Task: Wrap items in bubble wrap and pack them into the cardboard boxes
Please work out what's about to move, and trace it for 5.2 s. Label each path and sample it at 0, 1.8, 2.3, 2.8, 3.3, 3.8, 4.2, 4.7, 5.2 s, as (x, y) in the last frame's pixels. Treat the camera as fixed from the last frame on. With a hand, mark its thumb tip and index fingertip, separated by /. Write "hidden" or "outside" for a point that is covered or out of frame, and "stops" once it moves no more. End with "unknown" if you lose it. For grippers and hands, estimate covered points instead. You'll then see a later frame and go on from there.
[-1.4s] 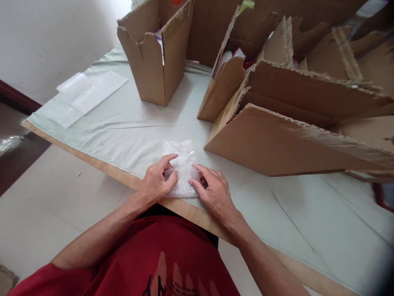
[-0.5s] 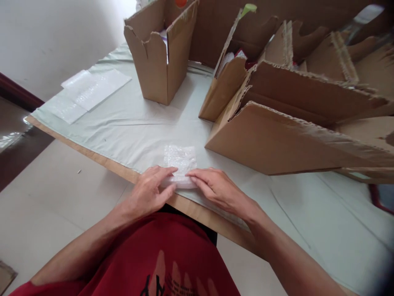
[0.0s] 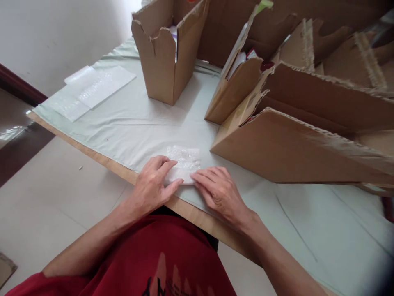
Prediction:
small rolled bubble wrap piece: (183, 167) (346, 146) (338, 150) (346, 174) (314, 144) (197, 89) (194, 84) (213, 60) hidden
cardboard box with red snack bags: (305, 133) (305, 133) (305, 133) (327, 159) (287, 138) (165, 110) (167, 104) (197, 82) (218, 49)
left hand: (177, 178)/(178, 165) (219, 173)/(225, 171) (209, 171)/(218, 155) (236, 179)/(226, 144) (200, 170)/(191, 140) (160, 175)/(134, 149) (166, 173)/(147, 145) (193, 153)/(186, 118) (197, 147)/(198, 129)
right hand: (198, 181)/(190, 179) (350, 147)/(371, 157) unknown

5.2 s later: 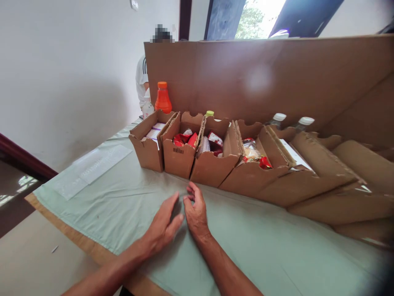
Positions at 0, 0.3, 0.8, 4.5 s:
cardboard box with white and purple packs: (152, 141) (152, 141) (148, 140) (246, 204)
long bubble wrap sheet: (106, 162) (106, 162) (106, 162) (71, 184)
left hand: (180, 216)/(179, 195) (154, 272)/(164, 256) (142, 276)/(151, 258) (74, 202)/(85, 196)
right hand: (185, 196)/(187, 182) (169, 183)/(166, 169) (147, 150)/(144, 154) (231, 275)/(227, 247)

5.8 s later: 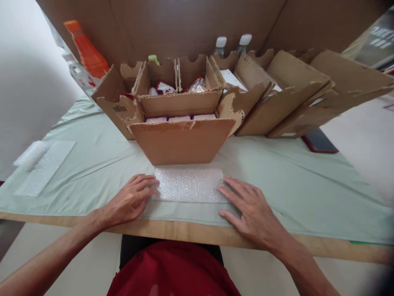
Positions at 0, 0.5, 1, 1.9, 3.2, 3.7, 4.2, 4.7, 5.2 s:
cardboard box with white and purple packs: (183, 130) (183, 130) (183, 130) (183, 130) (183, 130) (183, 130) (183, 130) (186, 130) (157, 118)
long bubble wrap sheet: (188, 185) (189, 183) (193, 183) (196, 182) (184, 113) (193, 115) (191, 115) (184, 120) (160, 110)
left hand: (143, 196)/(160, 194) (169, 191)/(177, 191) (167, 183)/(175, 181) (167, 191)/(162, 188) (159, 107)/(136, 132) (158, 106)/(144, 124) (153, 107)/(154, 118) (162, 145)/(150, 128) (109, 161)/(93, 140)
right hand: (226, 202)/(221, 189) (189, 201)/(183, 191) (215, 174)/(216, 167) (227, 185)/(232, 166) (222, 114)/(219, 127) (225, 97)/(217, 104) (230, 82)/(223, 95) (218, 130)/(219, 113) (187, 132)/(190, 105)

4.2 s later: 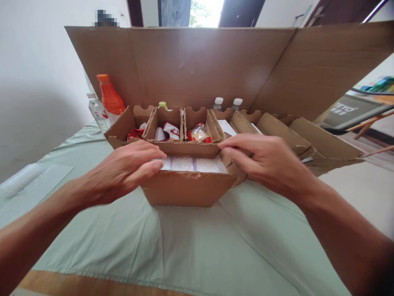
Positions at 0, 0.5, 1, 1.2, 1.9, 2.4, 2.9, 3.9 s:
cardboard box with white and purple packs: (187, 176) (187, 177) (163, 176) (199, 199) (35, 188) (94, 138) (92, 142) (92, 142)
long bubble wrap sheet: (193, 164) (186, 165) (165, 157) (197, 187) (50, 180) (100, 127) (101, 126) hidden
left hand: (161, 166)/(159, 168) (161, 189)/(152, 167) (105, 212)/(93, 182) (155, 224)/(136, 185) (66, 234)/(8, 226) (108, 178)/(105, 163) (114, 183)/(119, 176) (114, 186)/(115, 181)
right hand: (229, 148)/(223, 155) (218, 184)/(218, 163) (191, 194)/(193, 160) (238, 209)/(236, 183) (101, 176)/(103, 170) (120, 188)/(114, 181) (121, 188)/(114, 181) outside/(118, 294)

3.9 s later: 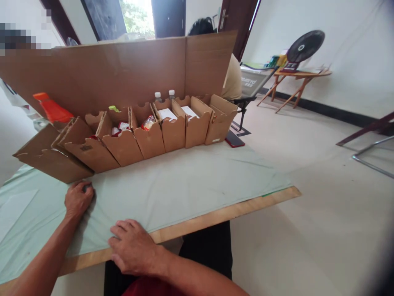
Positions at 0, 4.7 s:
left hand: (90, 186)/(91, 183) (142, 180)/(146, 169)

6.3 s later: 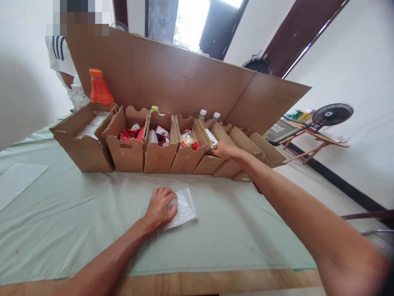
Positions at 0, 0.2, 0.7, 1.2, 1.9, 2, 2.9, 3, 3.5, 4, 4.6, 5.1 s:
small rolled bubble wrap piece: hidden hidden hidden hidden hidden hidden hidden hidden hidden (130, 116) (176, 191) (176, 189)
small bubble wrap piece: hidden (226, 137) (181, 207) (181, 206) (180, 209) (181, 207) hidden hidden hidden hidden hidden hidden
small rolled bubble wrap piece: (153, 137) (153, 137) (153, 137) (153, 137) (153, 137) (153, 137) (168, 193) (174, 195) (169, 187) (167, 187) hidden hidden
left hand: (173, 204)/(178, 199) (174, 199)/(176, 190) (179, 211)/(185, 200) (179, 212)/(185, 201) (186, 207)/(184, 203) (187, 209)/(183, 204) (167, 205)/(158, 173) (172, 208)/(168, 176) (184, 206)/(182, 203) (183, 205)/(184, 194) (181, 207)/(179, 186) (184, 204)/(181, 195)

